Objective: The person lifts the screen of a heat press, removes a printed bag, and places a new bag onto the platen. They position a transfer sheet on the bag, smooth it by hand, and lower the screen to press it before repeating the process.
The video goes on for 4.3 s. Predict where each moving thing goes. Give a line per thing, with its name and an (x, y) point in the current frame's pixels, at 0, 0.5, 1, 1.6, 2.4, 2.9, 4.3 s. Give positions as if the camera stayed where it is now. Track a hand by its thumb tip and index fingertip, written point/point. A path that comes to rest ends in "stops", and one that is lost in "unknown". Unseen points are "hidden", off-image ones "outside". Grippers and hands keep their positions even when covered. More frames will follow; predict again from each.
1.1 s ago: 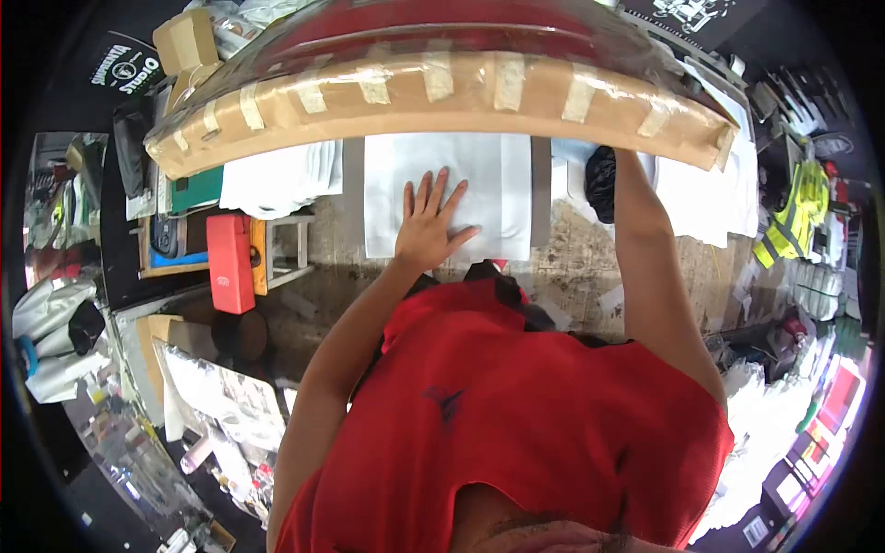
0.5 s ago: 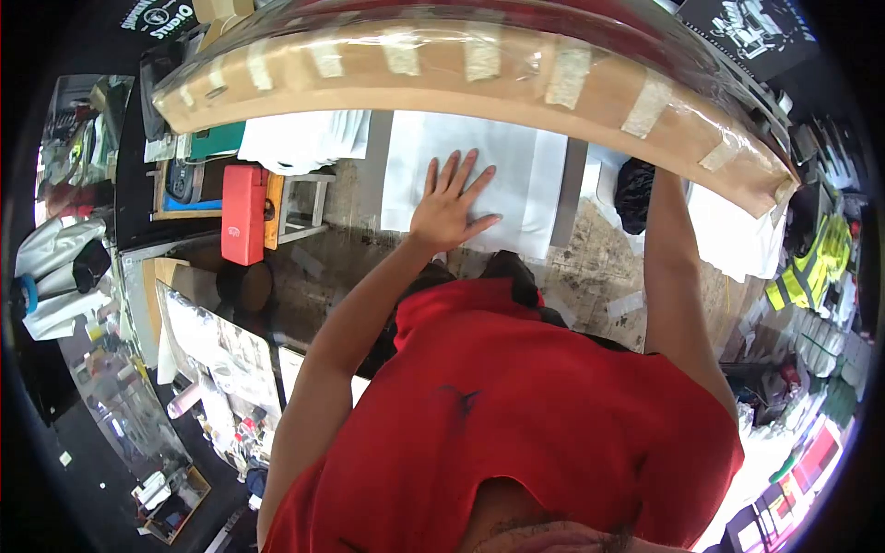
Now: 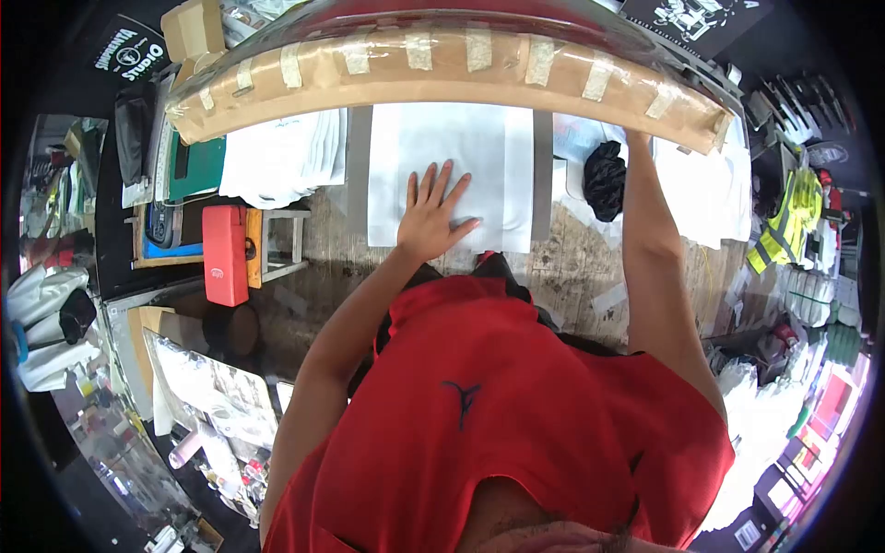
clear transfer sheet with blue and red DepED logo: hidden (582, 130) (441, 143) (451, 138) (451, 139) (454, 139) (462, 136)
left hand: (477, 219)/(468, 172) (475, 220)/(464, 174) (462, 219)/(449, 178) (468, 206)/(450, 161) (467, 206)/(455, 162) unknown
right hand: (621, 81)/(634, 75) (604, 82)/(611, 75) (497, 156)/(486, 151) (493, 177)/(491, 163) (470, 192)/(503, 164) (471, 193)/(504, 165) (517, 147)/(509, 124)

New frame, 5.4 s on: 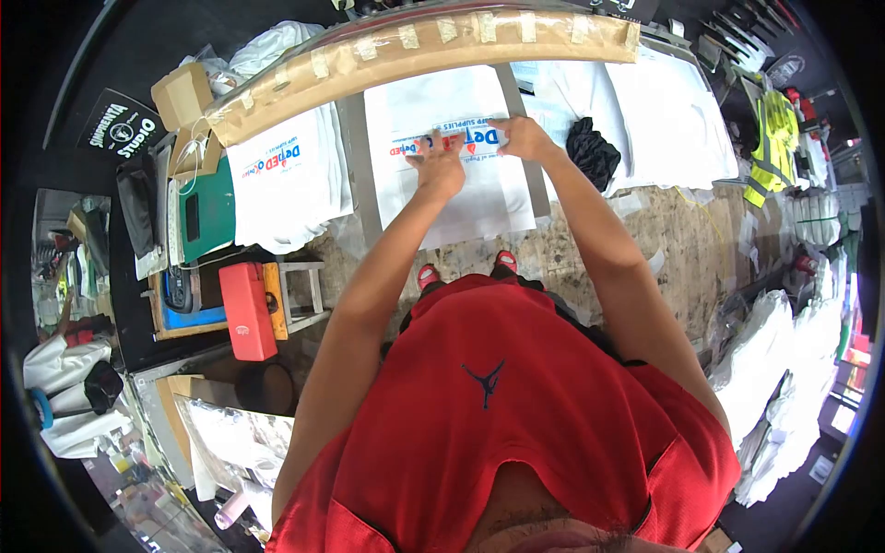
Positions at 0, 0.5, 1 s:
left hand: (460, 158)/(459, 132) (463, 157)/(466, 133) (426, 165)/(430, 138)
right hand: (501, 152)/(488, 119) (470, 149)/(472, 134) (477, 149)/(471, 127)

